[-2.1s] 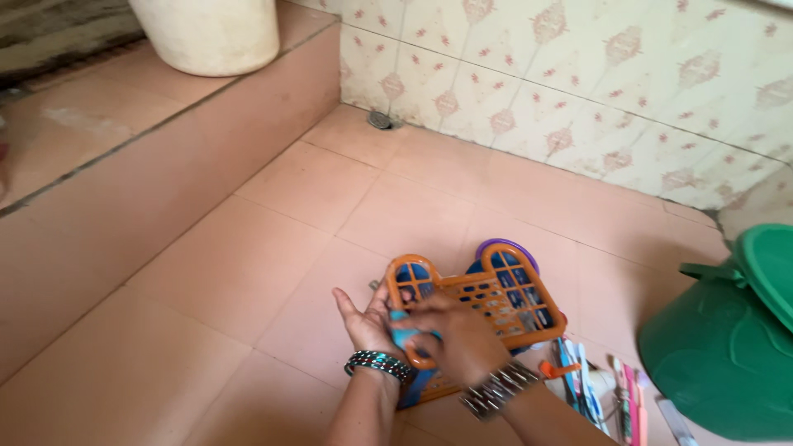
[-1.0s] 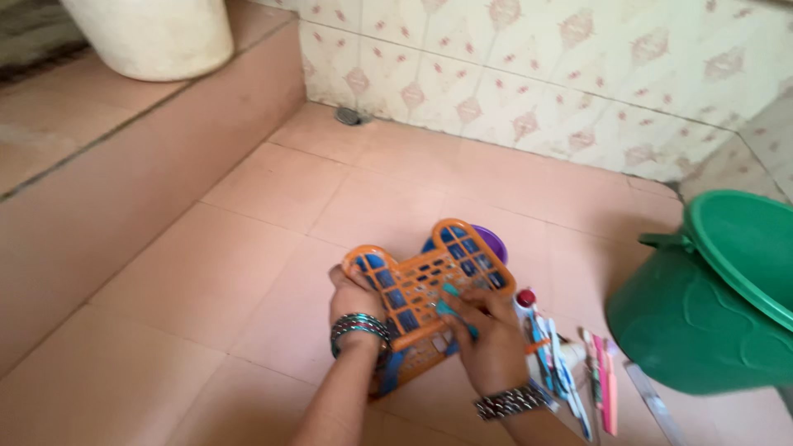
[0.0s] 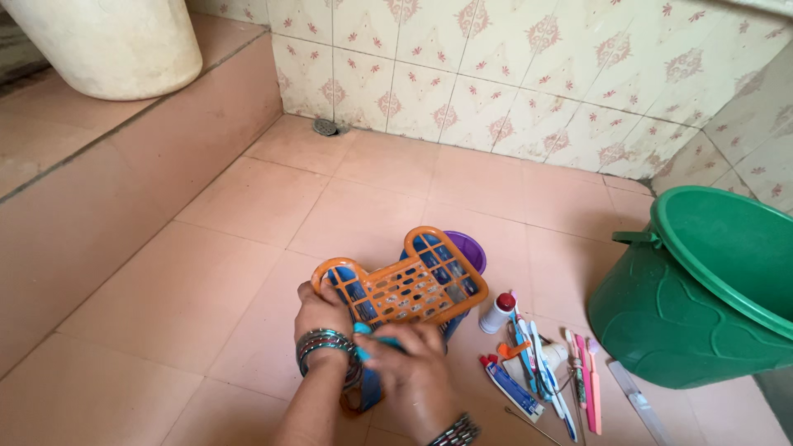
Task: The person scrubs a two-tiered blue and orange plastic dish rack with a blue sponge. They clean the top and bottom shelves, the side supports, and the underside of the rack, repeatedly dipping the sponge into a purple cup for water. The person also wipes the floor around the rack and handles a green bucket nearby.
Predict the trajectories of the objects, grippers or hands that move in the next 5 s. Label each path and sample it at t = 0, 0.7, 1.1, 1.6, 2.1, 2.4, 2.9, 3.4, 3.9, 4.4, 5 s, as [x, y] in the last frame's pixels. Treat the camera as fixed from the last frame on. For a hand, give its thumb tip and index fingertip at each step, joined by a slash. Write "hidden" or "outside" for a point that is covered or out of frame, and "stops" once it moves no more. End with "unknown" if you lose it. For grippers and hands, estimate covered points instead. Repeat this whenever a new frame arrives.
blue and orange plastic rack: [399, 307] [398, 312] [398, 319] [399, 313] [392, 325] stops
blue sponge: [368, 338] [430, 313] [426, 328] [472, 317] [482, 336] [462, 275] [463, 275] [461, 281] [471, 326] [474, 314] [422, 259]
left hand: [324, 282]/[315, 289] [327, 280]/[315, 284] [435, 371]/[407, 257] [442, 358]/[404, 262] [435, 396]/[418, 273] [430, 390]/[412, 272] [428, 385]/[413, 274] [431, 388]/[412, 277] [435, 386]/[413, 275] [438, 387]/[408, 275] [445, 386]/[410, 277]
right hand: [381, 354]/[375, 332] [444, 325]/[428, 322] [436, 347]/[425, 323] [485, 335]/[473, 312] [482, 350]/[477, 327] [467, 286]/[460, 271] [465, 283]/[460, 269] [469, 289]/[467, 276] [475, 337]/[464, 318] [478, 325]/[470, 309] [432, 263]/[435, 256]

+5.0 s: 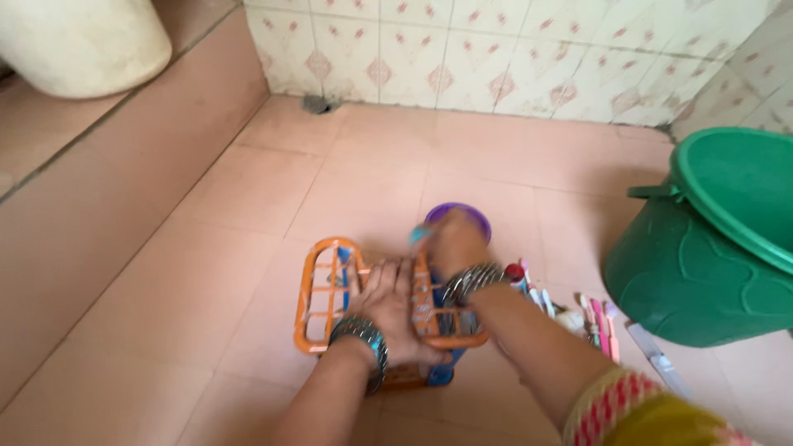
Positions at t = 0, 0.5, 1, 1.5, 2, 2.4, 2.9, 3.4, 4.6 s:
blue sponge: [420, 234] [437, 227] [412, 247] [460, 251] [464, 265] [474, 288] [474, 278] [477, 299] [503, 278]
left hand: [450, 367]/[406, 255] [443, 367]/[402, 256] [446, 365]/[404, 257] [441, 368]/[402, 259] [439, 365]/[401, 256] [434, 363]/[400, 256] [439, 361]/[403, 254] [435, 354]/[404, 253] [323, 296]/[330, 303]
right hand: [430, 238]/[434, 230] [434, 231]/[434, 227] [418, 249]/[418, 243] [463, 253]/[466, 243] [469, 271]/[469, 257] [474, 295]/[466, 279] [472, 283]/[466, 268] [480, 302]/[480, 289] [524, 244]/[491, 262]

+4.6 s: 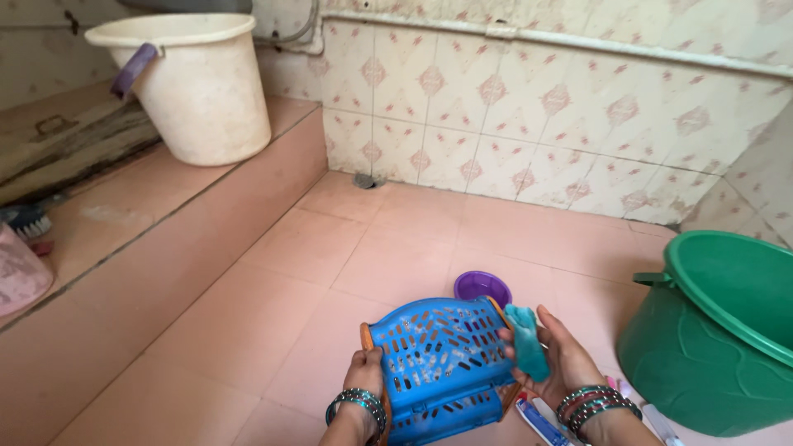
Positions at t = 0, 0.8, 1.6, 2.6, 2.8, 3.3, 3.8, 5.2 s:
blue and orange plastic rack: [440, 363] [439, 343] [437, 343] [465, 375] [473, 376] [464, 369] [441, 346] [447, 353]
blue sponge: [527, 342] [410, 376] [439, 382] [405, 373] [406, 340] [401, 356] [416, 374] [389, 345]
left hand: [375, 346]/[378, 354] [381, 337]/[377, 349] [380, 339]/[372, 350] [380, 336]/[387, 343] [383, 336]/[394, 347] [373, 325]/[394, 345] [373, 332]/[383, 344] [372, 338]/[391, 349]
right hand: [543, 314]/[517, 328] [434, 378]/[418, 365] [462, 387]/[447, 373] [418, 373]/[401, 357] [414, 340]/[408, 326] [406, 364]/[397, 346] [427, 377]/[420, 355] [397, 348]/[388, 334]

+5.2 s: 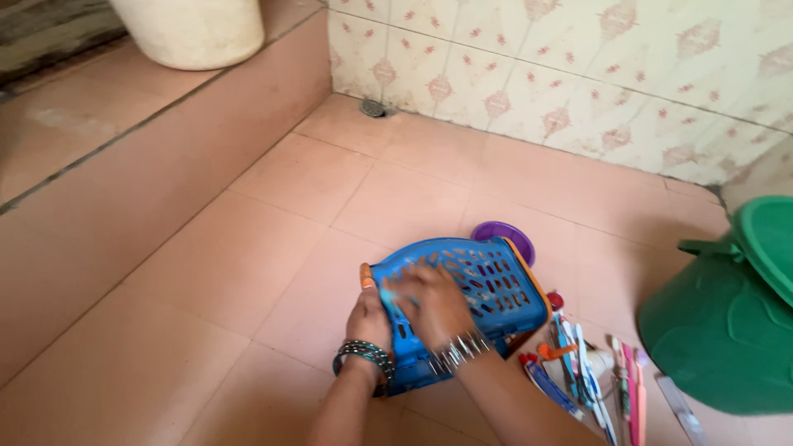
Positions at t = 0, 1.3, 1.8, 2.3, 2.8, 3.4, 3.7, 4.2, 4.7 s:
blue and orange plastic rack: [454, 306] [454, 302] [447, 305] [472, 299] [456, 300] [447, 297] [452, 299] stops
blue sponge: [389, 296] [422, 317] [432, 314] [449, 313] [481, 304] [475, 298] [470, 304] [508, 293] [487, 304]
left hand: [369, 285]/[389, 297] [392, 287]/[389, 297] [384, 287]/[383, 299] [420, 275]/[393, 262] [481, 349]/[440, 268] [446, 362]/[444, 266] [450, 361]/[449, 266] [449, 363]/[450, 270] [450, 363]/[462, 275]
right hand: [398, 300]/[388, 284] [449, 326]/[446, 304] [443, 315]/[443, 300] [449, 329]/[450, 305] [490, 315]/[482, 299] [476, 312]/[477, 304] [480, 315]/[479, 308] [511, 302]/[512, 299] [500, 310]/[503, 304]

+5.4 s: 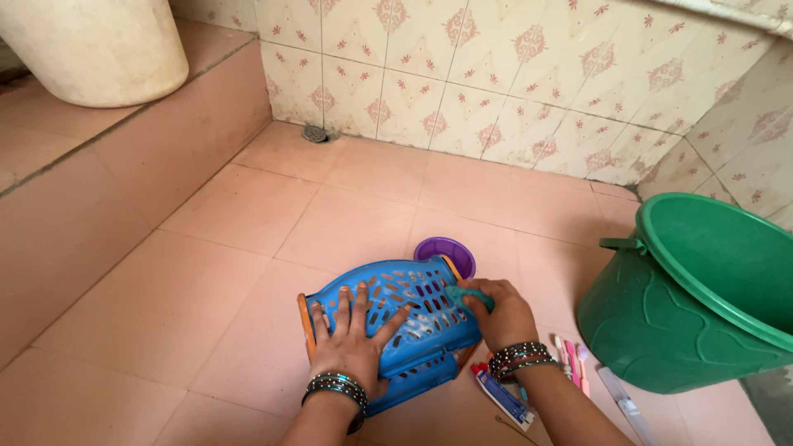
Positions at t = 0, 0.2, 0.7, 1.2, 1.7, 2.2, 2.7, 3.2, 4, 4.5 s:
blue and orange plastic rack: [389, 327] [389, 338] [371, 335] [368, 335] [370, 334] [370, 333] [377, 333] [387, 342] [378, 335] [378, 335]
blue sponge: [463, 296] [464, 338] [445, 341] [440, 329] [434, 348] [436, 352] [456, 313] [456, 361] [390, 379] [406, 351]
left hand: [385, 392]/[407, 306] [363, 387]/[400, 310] [426, 409]/[424, 299] [432, 403]/[425, 298] [431, 403]/[425, 297] [431, 403]/[426, 297] [376, 374]/[333, 324] [388, 352]/[341, 299] [410, 423]/[365, 309] [415, 426]/[365, 310]
right hand: [468, 299]/[465, 286] [464, 342]/[460, 327] [444, 347]/[442, 340] [449, 338]/[448, 341] [447, 347]/[443, 342] [441, 353]/[438, 344] [452, 318]/[454, 307] [454, 353]/[451, 340] [411, 383]/[399, 361] [412, 358]/[411, 334]

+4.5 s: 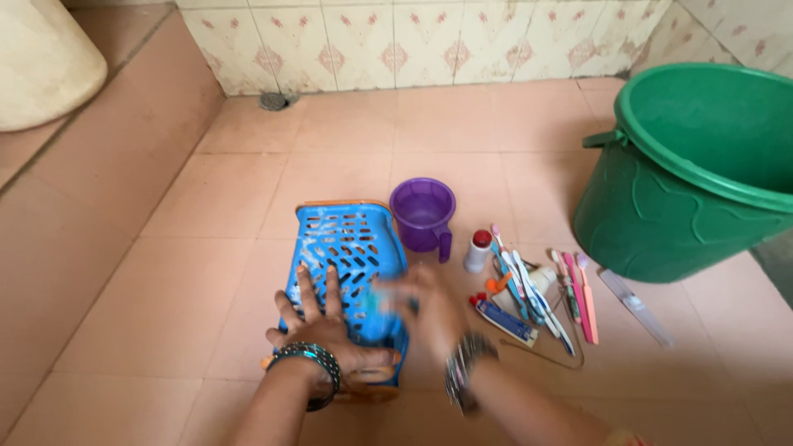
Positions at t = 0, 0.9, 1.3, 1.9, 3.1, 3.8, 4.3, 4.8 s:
blue and orange plastic rack: [343, 291] [341, 286] [340, 286] [328, 296] [323, 294] stops
blue sponge: [375, 301] [388, 302] [382, 312] [392, 275] [390, 228] [409, 273] [403, 303] [395, 303]
left hand: [394, 371]/[328, 268] [388, 362]/[333, 259] [385, 361]/[330, 261] [388, 352]/[344, 254] [376, 350]/[347, 249] [371, 356]/[347, 250] stops
right hand: [383, 307]/[377, 284] [396, 308]/[395, 287] [386, 317]/[382, 293] [379, 287]/[389, 259] [386, 235]/[386, 216] [403, 271]/[415, 261] [396, 299]/[402, 284] [390, 303]/[391, 285]

